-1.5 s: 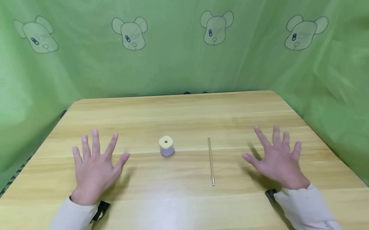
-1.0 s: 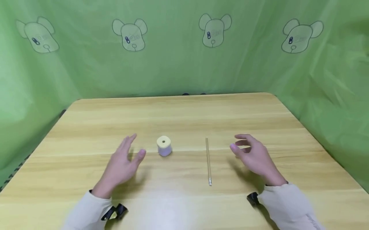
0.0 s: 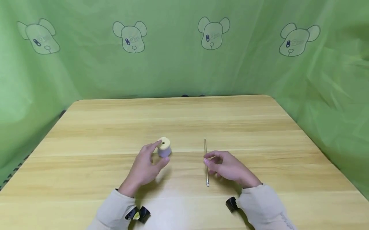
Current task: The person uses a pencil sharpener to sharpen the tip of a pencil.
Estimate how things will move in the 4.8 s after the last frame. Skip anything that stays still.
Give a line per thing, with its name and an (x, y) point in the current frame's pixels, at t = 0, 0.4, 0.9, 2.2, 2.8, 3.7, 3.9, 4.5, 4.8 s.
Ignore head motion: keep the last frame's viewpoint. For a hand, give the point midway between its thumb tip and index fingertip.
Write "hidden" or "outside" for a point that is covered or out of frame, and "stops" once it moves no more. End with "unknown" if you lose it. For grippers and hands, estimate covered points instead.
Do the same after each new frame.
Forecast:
purple pencil sharpener with yellow cap: (164, 147) (162, 151) (160, 153) (156, 156) (152, 152) (161, 151) (165, 153) (170, 156) (171, 154)
wooden pencil: (206, 162) (207, 163) (213, 168) (219, 162) (222, 141) (210, 151) (208, 152) (203, 156) (203, 153)
left hand: (175, 149) (173, 153) (171, 155) (168, 156) (166, 151) (172, 151) (175, 153) (179, 156) (178, 155)
right hand: (213, 158) (212, 162) (217, 167) (229, 167) (236, 147) (231, 152) (230, 153) (224, 155) (225, 152)

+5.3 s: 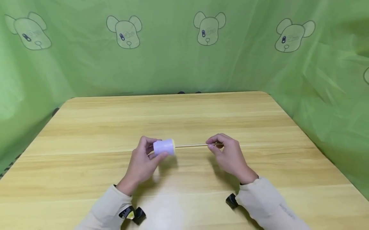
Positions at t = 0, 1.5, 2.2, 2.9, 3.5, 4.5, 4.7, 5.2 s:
wooden pencil: (196, 146) (193, 141) (193, 146) (194, 148) (197, 153) (192, 145) (192, 146) (193, 149)
left hand: (172, 148) (171, 142) (174, 147) (176, 150) (178, 155) (176, 145) (176, 146) (179, 148)
right hand: (217, 144) (213, 141) (210, 146) (211, 150) (215, 154) (207, 144) (206, 145) (208, 152)

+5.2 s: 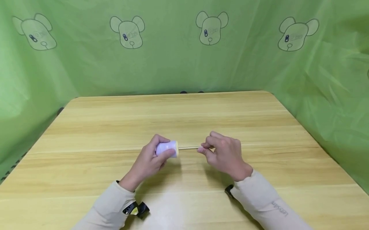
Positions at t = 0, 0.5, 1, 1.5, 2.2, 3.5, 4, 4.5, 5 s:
left hand: (181, 147) (182, 156) (183, 150) (179, 143) (182, 147) (183, 148) (178, 141) (177, 143) (181, 146)
right hand: (211, 151) (212, 154) (211, 146) (208, 142) (208, 144) (210, 143) (211, 141) (207, 142) (207, 146)

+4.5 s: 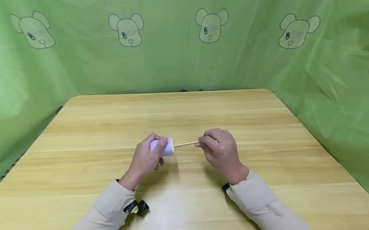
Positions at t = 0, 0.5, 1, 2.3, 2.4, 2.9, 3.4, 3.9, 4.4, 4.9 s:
purple pencil sharpener with yellow cap: (163, 147) (164, 148) (170, 151) (165, 149) (164, 148) (164, 148) (165, 150) (166, 150) (168, 150) (164, 148)
wooden pencil: (191, 143) (192, 147) (196, 152) (192, 144) (192, 145) (192, 146) (192, 148) (193, 149) (194, 149) (192, 146)
left hand: (176, 141) (180, 144) (185, 151) (180, 144) (180, 144) (180, 146) (181, 148) (182, 148) (183, 149) (181, 146)
right hand: (206, 141) (206, 145) (210, 154) (206, 144) (206, 144) (206, 148) (209, 151) (211, 153) (208, 152) (206, 148)

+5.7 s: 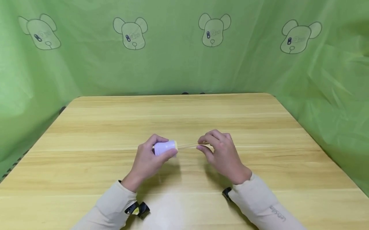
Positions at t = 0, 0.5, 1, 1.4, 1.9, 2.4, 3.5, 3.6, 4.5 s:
wooden pencil: (193, 146) (193, 147) (193, 150) (196, 154) (193, 146) (194, 149) (192, 145) (193, 147) (195, 152)
right hand: (207, 147) (208, 147) (209, 153) (208, 157) (207, 146) (207, 149) (205, 143) (206, 146) (206, 154)

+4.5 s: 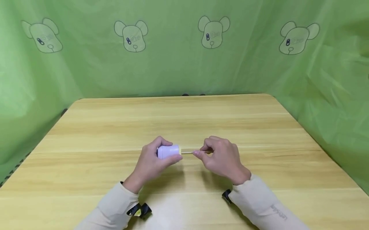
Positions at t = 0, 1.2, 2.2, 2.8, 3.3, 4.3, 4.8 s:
right hand: (207, 154) (208, 152) (210, 158) (207, 149) (208, 151) (208, 156) (206, 146)

